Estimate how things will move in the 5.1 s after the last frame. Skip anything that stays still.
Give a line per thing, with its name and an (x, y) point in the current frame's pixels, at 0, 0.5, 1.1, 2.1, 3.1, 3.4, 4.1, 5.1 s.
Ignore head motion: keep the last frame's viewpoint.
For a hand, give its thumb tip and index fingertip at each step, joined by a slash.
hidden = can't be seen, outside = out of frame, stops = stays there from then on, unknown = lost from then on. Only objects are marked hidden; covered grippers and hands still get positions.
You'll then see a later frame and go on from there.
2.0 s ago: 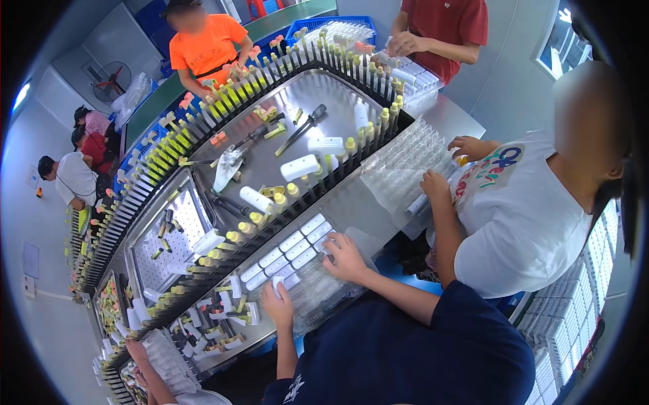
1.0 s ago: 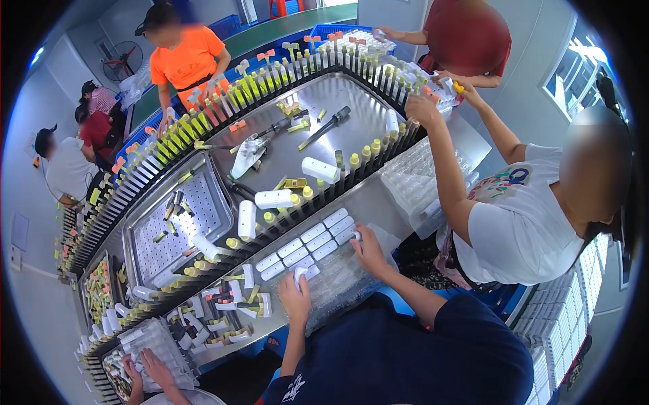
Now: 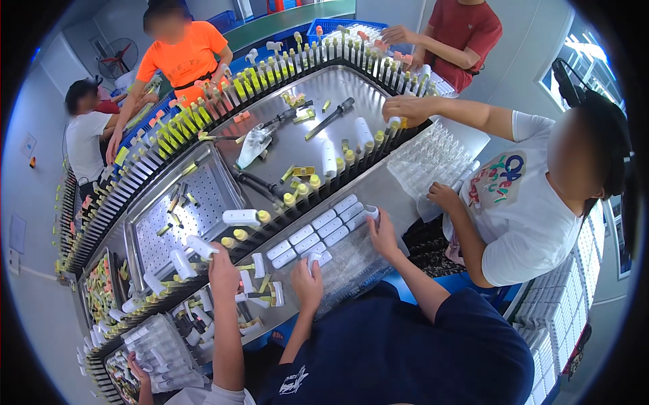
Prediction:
white plastic shell: (371, 213) (379, 183) (357, 134) hidden hidden hidden hidden hidden
white plastic shell: (313, 261) (313, 262) (315, 261) (304, 159) hidden hidden hidden hidden
white plastic shell: (337, 236) (337, 236) (337, 236) (337, 236) (367, 159) (361, 130) hidden hidden
white plastic shell: (323, 258) (323, 258) (323, 258) (323, 258) (323, 258) (322, 253) (304, 176) (285, 174)
left hand: (316, 263)/(309, 260) (316, 263)/(308, 260) (317, 263)/(309, 260) (311, 162)/(299, 160) (322, 262)/(320, 254) (322, 261)/(318, 250) (304, 188)/(298, 163) (298, 189)/(281, 167)
right hand: (369, 217)/(375, 207) (374, 185)/(378, 180) (350, 134)/(359, 138) (343, 232)/(340, 219) (372, 166)/(373, 148) (363, 130)/(365, 129) (294, 217)/(295, 186) (335, 236)/(333, 227)

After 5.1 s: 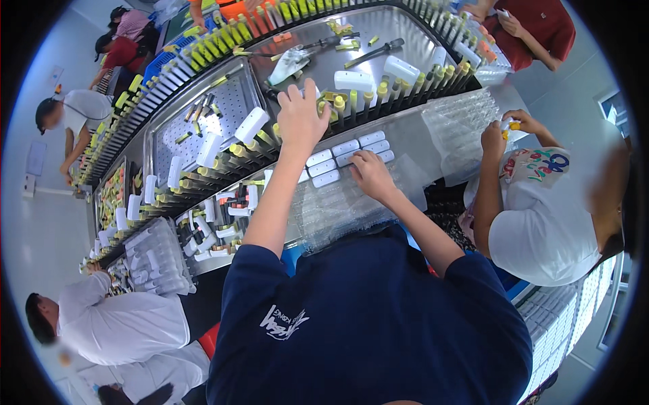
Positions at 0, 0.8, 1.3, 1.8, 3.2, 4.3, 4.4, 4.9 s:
white plastic shell: (326, 179) (330, 172) (326, 168) (361, 70) hidden hidden hidden hidden
white plastic shell: (383, 157) (374, 160) (374, 161) (375, 150) (353, 73) hidden hidden hidden
white plastic shell: (294, 181) (294, 181) (294, 181) (294, 181) (299, 176) (268, 117) (259, 115) (234, 127)
white plastic shell: (377, 148) (377, 148) (377, 148) (377, 148) (377, 148) (371, 144) (371, 143) (306, 150)
left hand: (324, 111)/(309, 85) (334, 182)/(331, 171) (330, 175)/(324, 166) (358, 74)/(361, 61) (303, 182)/(302, 171) (272, 120)/(261, 113) (261, 118)/(253, 114) (247, 134)/(230, 128)
right hand: (354, 169)/(353, 160) (368, 168)/(371, 153) (370, 168)/(374, 155) (374, 157)/(380, 147) (349, 85)/(358, 63) (368, 154)/(365, 148) (368, 152)/(364, 145) (292, 133)/(269, 118)

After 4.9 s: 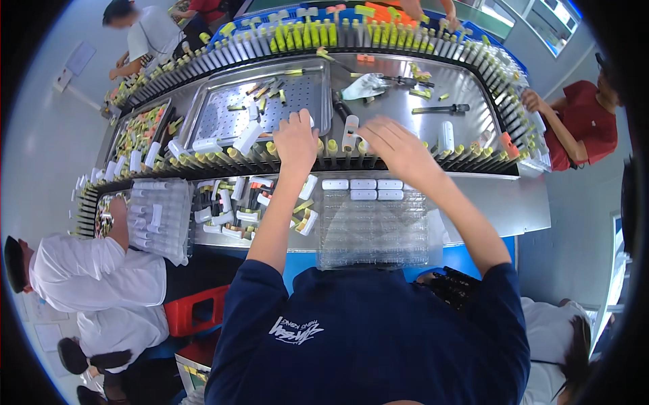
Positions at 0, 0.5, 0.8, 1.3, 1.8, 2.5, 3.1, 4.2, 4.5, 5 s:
white plastic shell: (362, 172) (283, 150) (263, 134) hidden hidden hidden hidden hidden hidden hidden
white plastic shell: (336, 184) (336, 184) (334, 180) (331, 171) (307, 123) hidden hidden hidden hidden hidden
white plastic shell: (390, 194) (390, 194) (390, 194) (390, 194) (391, 196) (388, 193) (439, 176) hidden hidden hidden
white plastic shell: (363, 194) (363, 194) (363, 194) (363, 194) (363, 194) (363, 194) (369, 194) (427, 120) (418, 133) hidden
left hand: (314, 134)/(302, 120) (333, 203)/(334, 192) (345, 189)/(344, 179) (338, 174)/(332, 164) (306, 122)/(295, 120) (355, 191)/(356, 179) (365, 197)/(366, 191) (418, 129)/(428, 111) (412, 142)/(423, 129) (363, 144)/(364, 124)
right hand: (371, 152)/(359, 130) (285, 154)/(277, 150) (253, 176)/(246, 157) (283, 205)/(276, 183) (391, 206)/(388, 197) (386, 200)/(384, 190) (444, 171)/(447, 165) (350, 194)/(353, 174) (389, 210)/(393, 197) (402, 193)/(402, 184)

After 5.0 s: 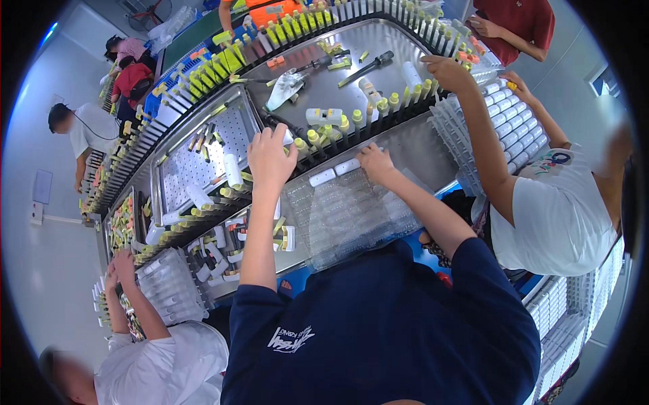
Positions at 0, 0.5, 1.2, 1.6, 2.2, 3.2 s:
white plastic shell: (371, 155) (357, 150) (238, 159) hidden hidden hidden
white plastic shell: (322, 177) (322, 177) (328, 177) (308, 189) (301, 129) hidden
white plastic shell: (347, 166) (347, 166) (347, 166) (347, 166) (343, 168) (268, 139)
left hand: (293, 147)/(284, 129) (311, 196)/(308, 184) (325, 188)/(322, 177) (309, 202)/(299, 182) (303, 138)/(297, 123) (304, 237)/(291, 228)
right hand: (365, 167)/(361, 159) (359, 153)/(358, 144) (239, 174)/(243, 154) (356, 179)/(354, 167) (342, 171)/(342, 162) (267, 150)/(273, 128)

